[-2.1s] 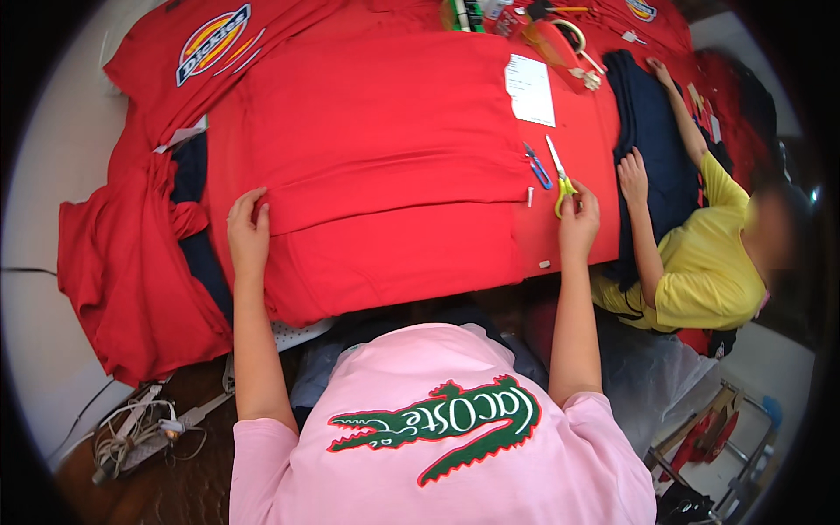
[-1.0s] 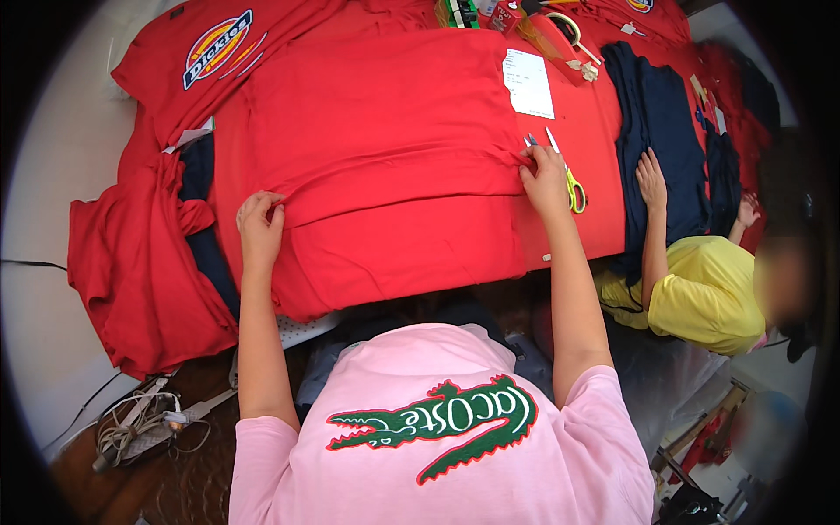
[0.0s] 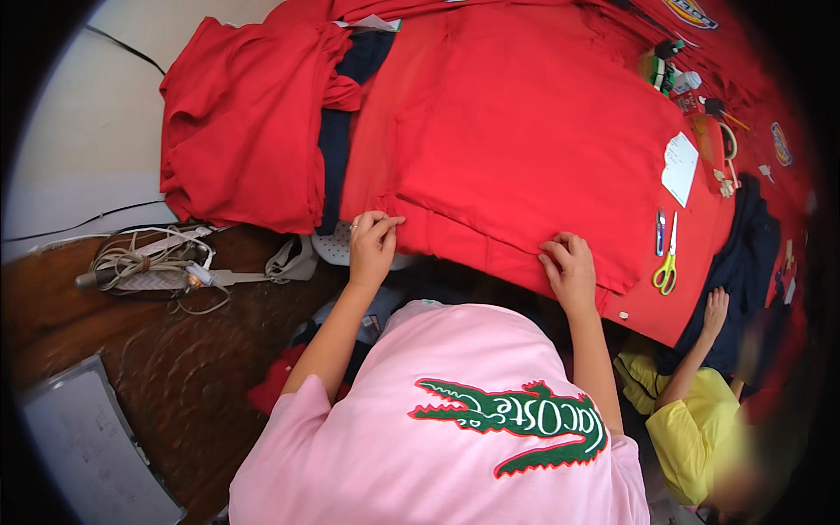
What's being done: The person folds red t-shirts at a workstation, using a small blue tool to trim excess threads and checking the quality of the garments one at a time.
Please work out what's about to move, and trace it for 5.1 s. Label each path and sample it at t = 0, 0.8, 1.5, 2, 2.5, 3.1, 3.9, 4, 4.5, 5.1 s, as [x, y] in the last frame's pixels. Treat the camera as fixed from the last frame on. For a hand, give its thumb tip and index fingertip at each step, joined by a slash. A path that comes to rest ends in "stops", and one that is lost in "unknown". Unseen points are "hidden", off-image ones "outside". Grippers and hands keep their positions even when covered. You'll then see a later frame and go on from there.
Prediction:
red sleeveless Dickies shirt: [525, 151] [585, 148] [513, 209] [610, 304] [593, 374] [590, 320] [567, 420] [569, 428] [499, 363] [508, 379]
left hand: [393, 226]/[400, 218] [481, 130]/[498, 119] [458, 209]/[464, 187] [621, 344]/[645, 302] [457, 317]/[480, 294] [387, 296]/[389, 275] outside outside outside outside
right hand: [547, 257]/[549, 247] [766, 288]/[772, 261] [604, 239]/[563, 199] [718, 449]/[736, 405] [664, 473]/[676, 472] [624, 457]/[610, 443] outside/[608, 514] outside unknown

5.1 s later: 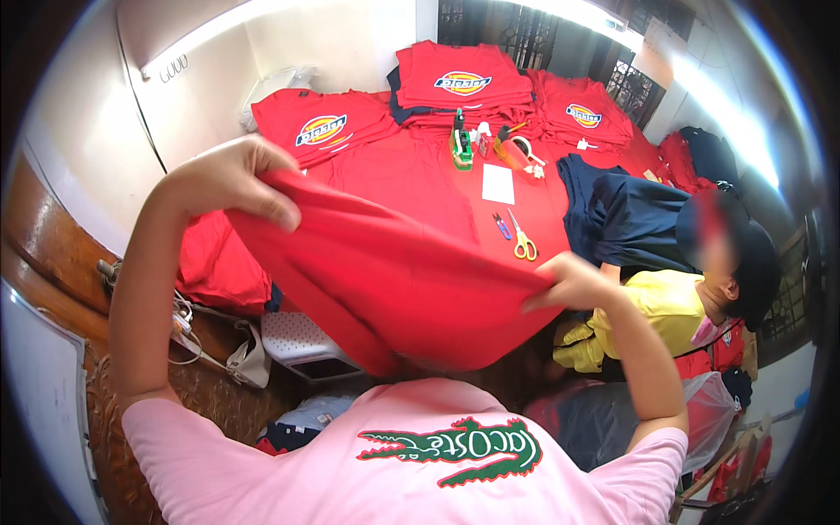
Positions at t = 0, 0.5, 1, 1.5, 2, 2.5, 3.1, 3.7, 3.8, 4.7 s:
red sleeveless Dickies shirt: [400, 289] [438, 163] [429, 153] [396, 90] [405, 219] stops
left hand: [290, 221]/[293, 208] [233, 147]/[228, 126] [126, 89]/[112, 73] [231, 138]/[213, 114] [332, 313]/[330, 300] [623, 269]/[641, 276] [655, 299]/[669, 310] [532, 315]/[530, 328] [567, 309]/[567, 323] [572, 280]/[577, 290]
right hand: [530, 309]/[530, 294] [682, 158]/[680, 138] [742, 115]/[739, 86] [569, 99]/[577, 75] [492, 302]/[489, 296] [295, 260]/[285, 260] [308, 240]/[290, 255] [322, 197]/[319, 194] [221, 219]/[228, 231] [217, 229]/[194, 277]

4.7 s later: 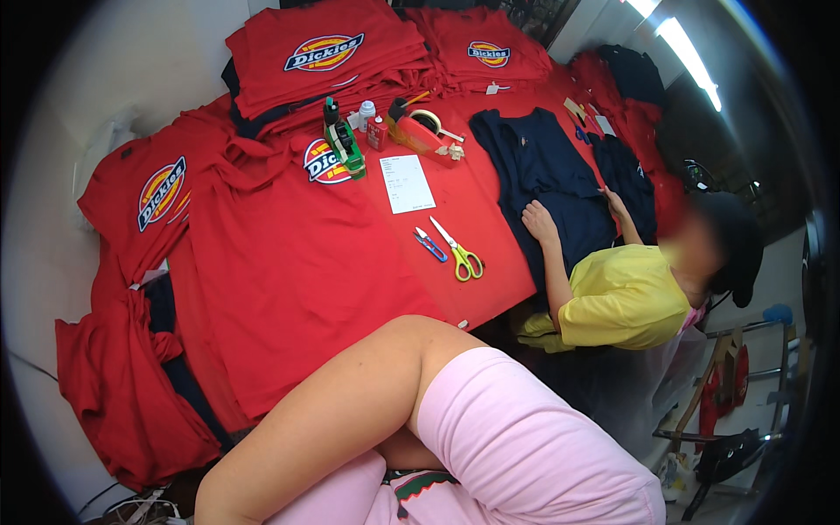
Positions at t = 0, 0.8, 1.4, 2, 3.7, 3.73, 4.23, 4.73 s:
red sleeveless Dickies shirt: [308, 269] [308, 269] [308, 269] [308, 269] [309, 301] [309, 301] [301, 292] [294, 291]
blue thread snips: [430, 245] [430, 245] [430, 245] [430, 245] [357, 375] [357, 374] [461, 276] [459, 296]
left hand: [574, 384]/[576, 380] [565, 385]/[571, 378] [556, 382]/[564, 371] [262, 383]/[236, 360] [339, 383]/[334, 379] [338, 383]/[334, 379] [259, 403]/[255, 399] [242, 403]/[234, 413]

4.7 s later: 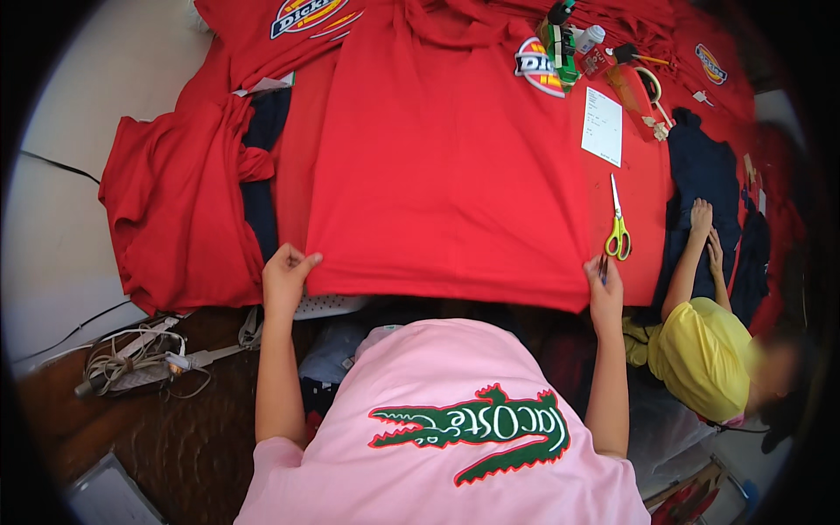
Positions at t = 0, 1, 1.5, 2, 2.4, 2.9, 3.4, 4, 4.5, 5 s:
red sleeveless Dickies shirt: [449, 164] [444, 179] [452, 177] [466, 173] [443, 158] [433, 161] [440, 183] [437, 192] [468, 262] [551, 312]
blue thread snips: [604, 268] [592, 225] [592, 225] [596, 221] [477, 168] [449, 169] [585, 215] [599, 237] stops
left hand: [319, 256]/[304, 264] [433, 181]/[428, 139] [402, 124]/[377, 93] [447, 122]/[437, 112] [440, 161]/[430, 153] [428, 170]/[424, 159] [343, 173]/[322, 152] [336, 300]/[324, 302] [479, 315]/[455, 263] [167, 258]/[176, 217]
right hand: [589, 264]/[591, 269] [461, 190]/[463, 150] [550, 177]/[560, 153] [589, 223]/[590, 218] [461, 177]/[465, 179] [447, 181]/[438, 188] [573, 214]/[582, 212] [540, 222]/[553, 193] [492, 418]/[469, 443] [783, 375]/[783, 374]

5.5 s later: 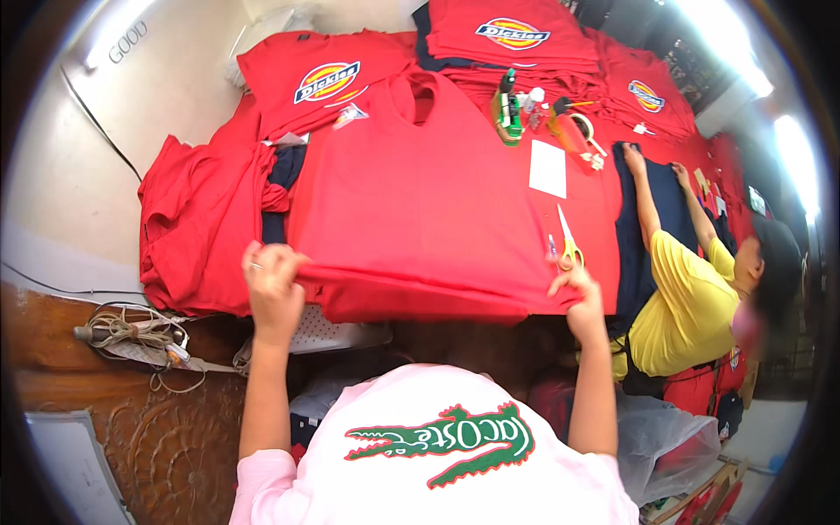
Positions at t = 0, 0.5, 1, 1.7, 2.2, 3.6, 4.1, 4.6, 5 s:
red sleeveless Dickies shirt: [420, 203] [423, 214] [423, 214] [423, 214] [423, 214] [421, 226] [485, 151] [500, 151] [463, 63]
left hand: [290, 279]/[304, 260] [391, 260]/[397, 240] [387, 215]/[370, 186] [416, 179]/[404, 147] [404, 225]/[394, 194] [396, 319]/[405, 318] [361, 236]/[351, 217] [162, 150]/[182, 115] [162, 23]/[161, 18]
right hand: [563, 285]/[553, 292] [442, 239]/[440, 214] [481, 210]/[499, 187] [454, 178]/[468, 151] [450, 238]/[456, 209] [438, 329]/[433, 306] [670, 135]/[671, 123] unknown

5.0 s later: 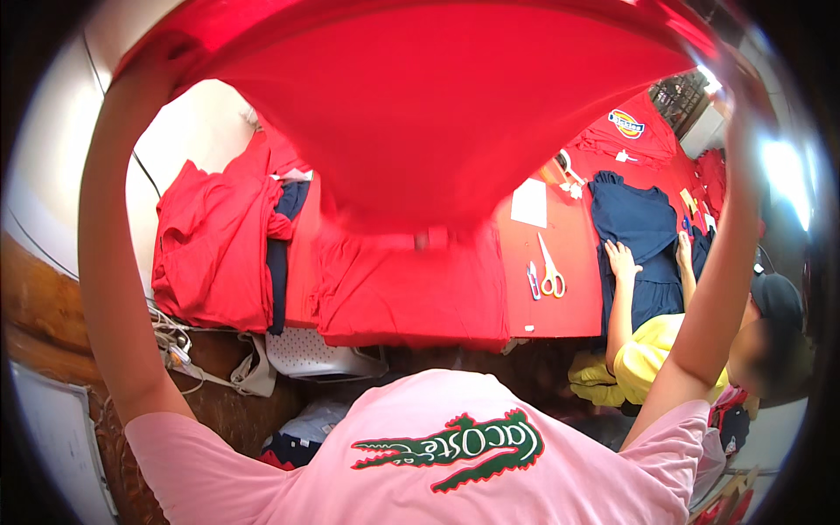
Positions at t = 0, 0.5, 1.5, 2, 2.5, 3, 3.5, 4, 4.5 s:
red sleeveless Dickies shirt: [420, 112] [405, 254] [417, 266] [425, 276] [423, 284] [439, 270] [424, 363] [419, 400] [383, 428]
left hand: [200, 65]/[197, 59] [337, 336]/[326, 313] [321, 264]/[323, 263] [369, 181]/[367, 182] [370, 265]/[384, 278] [240, 216]/[271, 212] [219, 324]/[239, 335] [223, 371]/[258, 368] [265, 403]/[309, 410]
right hand: [722, 67]/[710, 52] [543, 347]/[543, 345] [520, 274]/[526, 269] [486, 198]/[492, 204] [469, 272]/[456, 289] [595, 242]/[564, 243] [568, 404]/[551, 386] [551, 426]/[541, 393] [456, 473]/[441, 459]

